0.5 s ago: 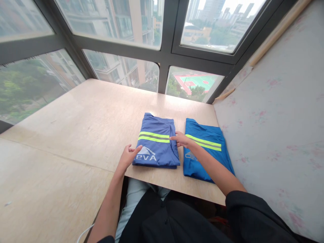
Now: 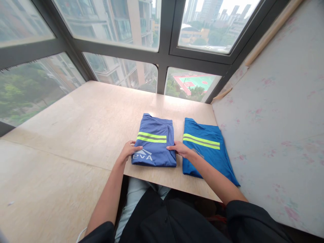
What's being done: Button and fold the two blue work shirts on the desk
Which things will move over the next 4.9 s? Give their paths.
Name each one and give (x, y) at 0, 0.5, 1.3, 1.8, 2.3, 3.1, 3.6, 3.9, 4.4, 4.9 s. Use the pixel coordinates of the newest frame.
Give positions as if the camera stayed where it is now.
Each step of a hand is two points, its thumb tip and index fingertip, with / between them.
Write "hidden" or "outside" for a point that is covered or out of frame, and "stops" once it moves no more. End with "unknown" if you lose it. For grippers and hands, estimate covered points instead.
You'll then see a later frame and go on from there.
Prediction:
folded periwinkle-blue work shirt with reflective stripes: (155, 140) (154, 143) (156, 146) stops
left hand: (144, 148)/(138, 144) (141, 147)/(136, 152) (147, 152)/(137, 141) (153, 155)/(147, 144) (148, 144)/(143, 141) (147, 132)/(143, 125) (137, 140)/(135, 141) (142, 164)/(135, 165) (142, 168)/(138, 169) (145, 160)/(146, 159)
right hand: (166, 149)/(166, 145) (167, 151)/(169, 148) (153, 133)/(154, 122) (138, 130)/(139, 122) (143, 132)/(144, 123) (159, 131)/(161, 124) (158, 137)/(160, 129) (157, 152)/(159, 143) (158, 151)/(158, 143) (167, 168)/(157, 171)

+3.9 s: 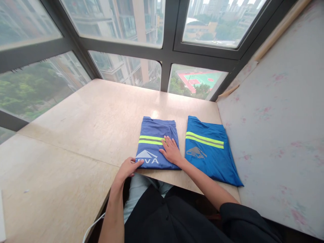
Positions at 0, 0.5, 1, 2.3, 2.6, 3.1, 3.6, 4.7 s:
folded periwinkle-blue work shirt with reflective stripes: (158, 143) (157, 144) (159, 144) (148, 139) (151, 137) (201, 134) (206, 146) (209, 145)
left hand: (144, 160)/(138, 161) (145, 164)/(141, 164) (147, 156)/(149, 156) (139, 151)/(139, 150) (144, 151)/(140, 148) (189, 148)/(182, 142) (198, 156)/(194, 154) (195, 146)/(188, 141)
right hand: (160, 149)/(161, 140) (161, 148)/(161, 140) (169, 164)/(159, 168) (156, 125)/(157, 124) (158, 120)/(160, 119) (213, 116)/(215, 113) (215, 132)/(217, 133) (215, 127)/(221, 121)

